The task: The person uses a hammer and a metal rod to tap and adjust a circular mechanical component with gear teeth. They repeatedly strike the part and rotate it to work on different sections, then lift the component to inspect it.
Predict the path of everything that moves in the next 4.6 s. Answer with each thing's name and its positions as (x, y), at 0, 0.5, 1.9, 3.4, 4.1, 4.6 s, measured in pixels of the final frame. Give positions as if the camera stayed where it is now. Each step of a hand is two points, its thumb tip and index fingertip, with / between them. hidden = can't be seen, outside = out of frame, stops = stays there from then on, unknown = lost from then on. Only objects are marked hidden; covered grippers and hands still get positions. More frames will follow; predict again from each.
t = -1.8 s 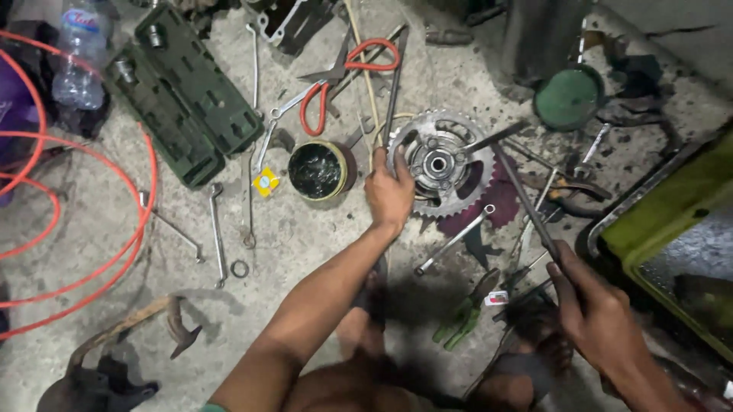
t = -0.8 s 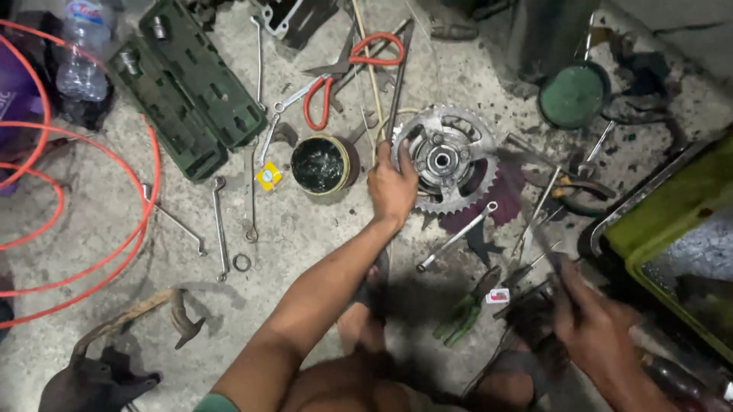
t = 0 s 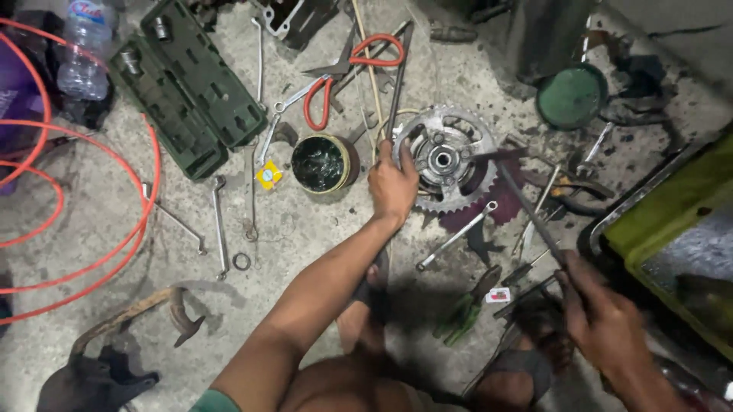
black T-handle socket wrench: (534, 217) (555, 240) (546, 227) (577, 180) (559, 163) (559, 163)
green-handled pliers: (470, 306) (470, 306) (470, 306) (470, 306) (469, 301) (503, 265)
left hand: (402, 149)/(399, 151) (400, 148)/(396, 152) (402, 147)/(397, 151) (397, 171)/(394, 172) (405, 150)/(403, 159) (402, 149)/(401, 156)
right hand: (563, 289)/(564, 259) (571, 293)/(574, 265) (565, 287)/(574, 257) (582, 255)/(584, 230) (458, 313)/(481, 317) (506, 306)/(497, 272)

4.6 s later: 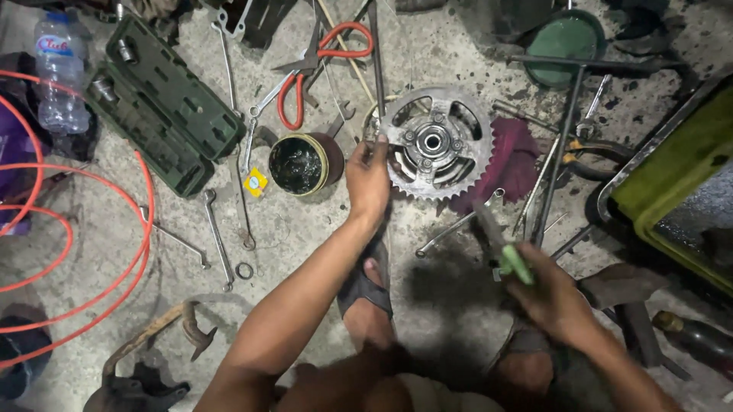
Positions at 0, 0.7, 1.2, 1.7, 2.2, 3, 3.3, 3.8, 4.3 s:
green-handled pliers: (504, 248) (519, 173) (516, 170) (515, 161) (516, 162) (516, 171) (519, 170) (550, 149) (516, 164)
left hand: (385, 139)/(386, 146) (390, 136)/(399, 152) (389, 138)/(395, 147) (390, 140)/(394, 145) (395, 142)/(386, 145) (396, 145)/(386, 145) (394, 144)/(390, 149) (391, 138)/(390, 154) (390, 137)/(393, 155)
right hand: (513, 290)/(501, 255) (554, 220)/(533, 158) (555, 207)/(525, 153) (558, 169)/(536, 149) (540, 183)/(550, 131) (542, 191)/(557, 180) (548, 196)/(564, 189) (564, 186)/(563, 158) (540, 176)/(556, 144)

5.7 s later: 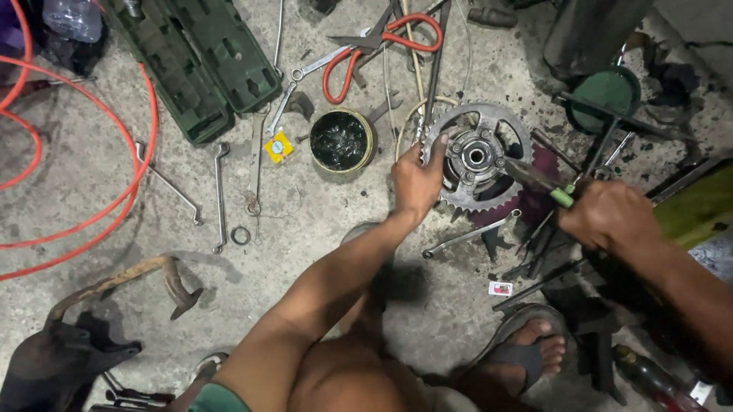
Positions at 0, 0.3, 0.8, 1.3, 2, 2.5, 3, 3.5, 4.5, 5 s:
silver toothed sprocket with hub: (476, 157) (477, 155) (476, 157) (498, 168) (494, 159) (494, 161) (497, 158) (488, 158) (492, 153) (479, 154)
green-handled pliers: (550, 189) (553, 188) (595, 194) (566, 197) (539, 198) (534, 203) (531, 202) (532, 199) (520, 204) (527, 211)
left hand: (443, 142)/(435, 168) (443, 144)/(435, 169) (434, 156)/(438, 175) (471, 182)/(461, 196) (471, 170)/(467, 171) (471, 169)/(466, 172) (480, 161)/(466, 177) (459, 138)/(451, 140) (470, 132)/(461, 142) (453, 127)/(444, 132)
right hand: (581, 219)/(594, 230) (572, 215)/(598, 233) (602, 233)/(624, 194) (582, 235)/(581, 188) (554, 234)/(561, 208) (545, 225)/(550, 212) (541, 241)/(551, 206) (553, 220)/(556, 179) (529, 234)/(538, 238) (523, 234)/(528, 237)

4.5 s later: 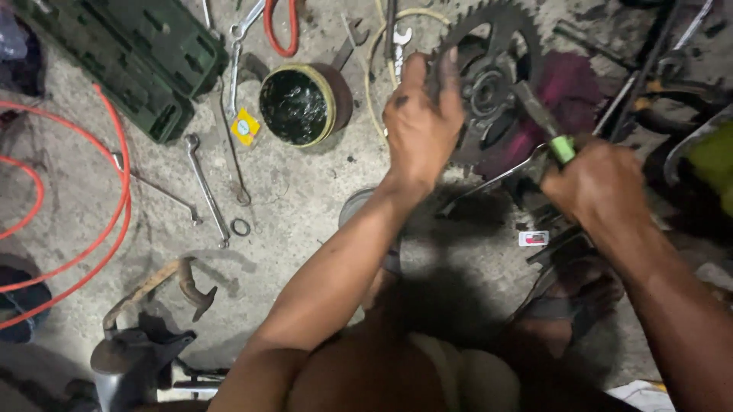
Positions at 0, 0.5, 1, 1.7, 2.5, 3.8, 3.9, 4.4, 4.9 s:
silver toothed sprocket with hub: (484, 87) (471, 89) (472, 84) (481, 81) (481, 76) (494, 78) (493, 82) (483, 72) (477, 76)
green-handled pliers: (553, 135) (566, 146) (566, 127) (554, 135) (569, 110) (559, 112) (562, 115) (585, 110) (581, 98)
left hand: (448, 64)/(441, 79) (427, 60)/(420, 68) (425, 56)/(418, 62) (433, 55)/(426, 68) (440, 42)/(423, 64) (463, 44)/(450, 72) (460, 45)/(446, 71) (443, 37)/(423, 48) (443, 41)/(431, 61)
right hand: (565, 175)/(579, 177) (555, 177)/(564, 178) (594, 160)/(600, 98) (579, 148)/(596, 100) (590, 121)/(572, 64) (543, 150)/(550, 146) (545, 150)/(549, 147) (567, 158)/(586, 99) (603, 120)/(592, 67)

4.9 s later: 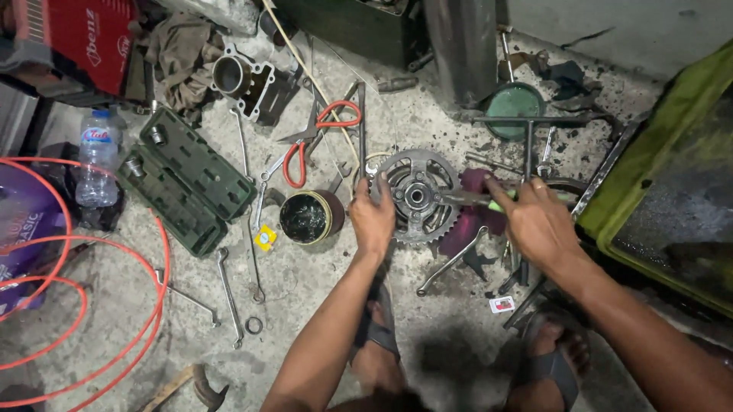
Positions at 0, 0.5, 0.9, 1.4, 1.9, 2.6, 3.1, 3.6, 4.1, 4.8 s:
green-handled pliers: (483, 201) (490, 181) (487, 188) (483, 184) (480, 204) (491, 287) (488, 302) stops
thin metal screwdriver: hidden hidden hidden hidden hidden (522, 219) (514, 237) (496, 213) (462, 203) (458, 199)
left hand: (392, 180)/(389, 191) (389, 180)/(389, 193) (389, 180)/(387, 194) (386, 184)/(370, 180) (385, 183)/(372, 183) (377, 186)/(374, 193) (375, 188)/(374, 196) (377, 213)/(390, 223) (375, 210)/(389, 221) (378, 218)/(394, 221)
right hand: (514, 217)/(494, 187) (509, 186)/(494, 175) (506, 201)/(488, 181) (499, 210)/(488, 172) (523, 199)/(517, 184) (517, 282)/(518, 259) (530, 227)/(519, 218) (527, 238)/(501, 200) (508, 236)/(478, 200) (498, 227)/(475, 194)

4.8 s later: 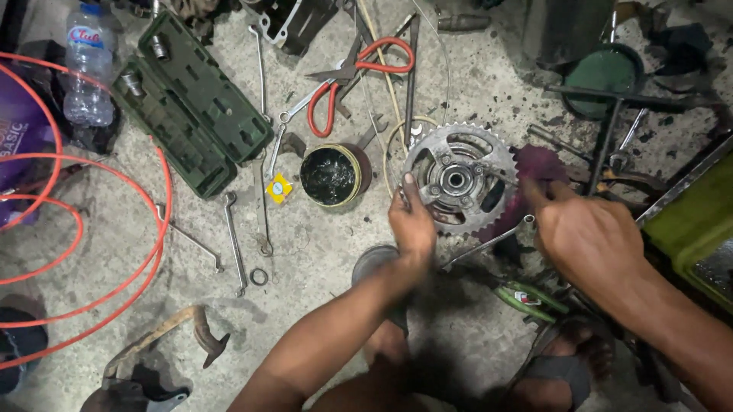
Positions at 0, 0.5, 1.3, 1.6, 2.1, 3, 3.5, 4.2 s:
silver toothed sprocket with hub: (456, 179) (468, 182) (466, 189) (464, 184) (473, 181) (468, 182) stops
black T-handle socket wrench: (600, 160) (600, 160) (600, 160) (600, 160) (604, 178) (540, 250) (569, 239) (548, 240)
thin metal screwdriver: (515, 181) (511, 179) (461, 191) (519, 168) (534, 209) (572, 308) stops
left hand: (409, 182)/(425, 186) (426, 208)/(439, 204) (496, 195)/(478, 162) (471, 174)/(483, 164) (484, 175)/(493, 170) (487, 184)/(497, 164) (482, 176)/(499, 164) (486, 198)/(493, 172)
right hand: (552, 219)/(531, 175) (560, 213)/(542, 182) (501, 204)/(529, 198) (528, 157)/(540, 156) (575, 237)/(597, 227) (596, 344)/(602, 303) (612, 325)/(621, 291) (600, 332)/(613, 302)

